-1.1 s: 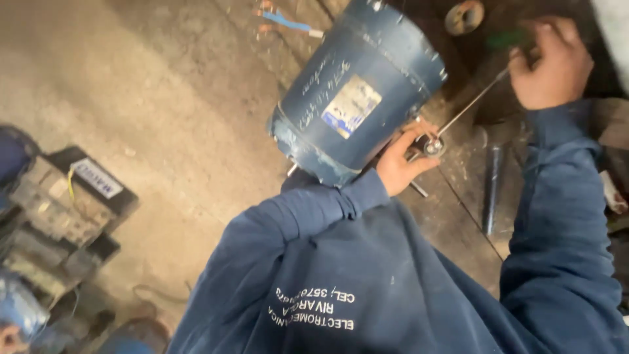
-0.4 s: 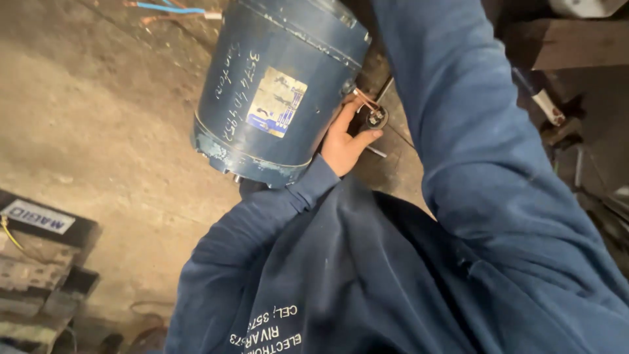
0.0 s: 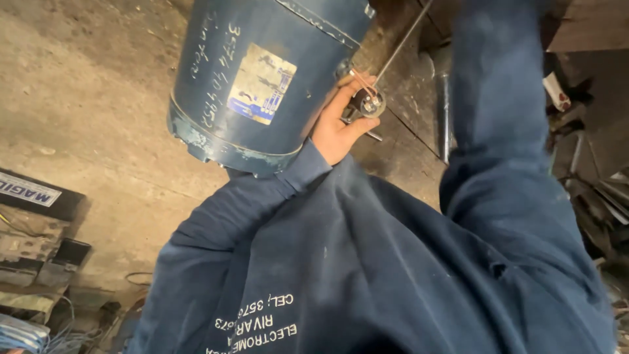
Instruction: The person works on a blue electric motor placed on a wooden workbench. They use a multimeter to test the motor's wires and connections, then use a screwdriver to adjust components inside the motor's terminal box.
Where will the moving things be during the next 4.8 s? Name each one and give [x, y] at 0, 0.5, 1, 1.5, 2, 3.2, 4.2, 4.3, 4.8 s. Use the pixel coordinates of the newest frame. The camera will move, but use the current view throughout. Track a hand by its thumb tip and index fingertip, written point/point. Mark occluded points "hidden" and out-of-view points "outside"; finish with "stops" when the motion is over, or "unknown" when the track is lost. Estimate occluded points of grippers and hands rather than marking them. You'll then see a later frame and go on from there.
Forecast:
black cylindrical capacitor: [369, 102] [358, 86] [359, 89] [358, 95] [357, 91] [351, 83] [343, 66] [343, 66] [338, 75]
wooden-handled screwdriver: hidden [525, 100] [476, 72] [357, 58] hidden hidden hidden hidden hidden
left hand: [376, 123]/[369, 79] [367, 105]/[354, 64] [367, 109]/[357, 65] [365, 109]/[356, 68] [363, 105]/[346, 66] [354, 100]/[341, 63] [352, 76]/[326, 49] [352, 75]/[330, 53] [340, 110]/[313, 78]

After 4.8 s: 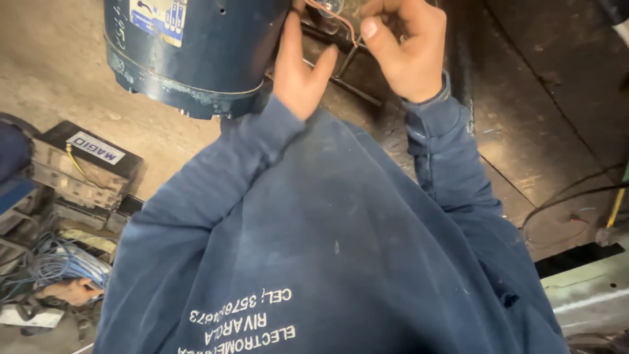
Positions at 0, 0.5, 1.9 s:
left hand: [332, 50]/[300, 7] outside outside
right hand: [366, 20]/[370, 15] outside/[376, 16] [392, 5]/[404, 2]

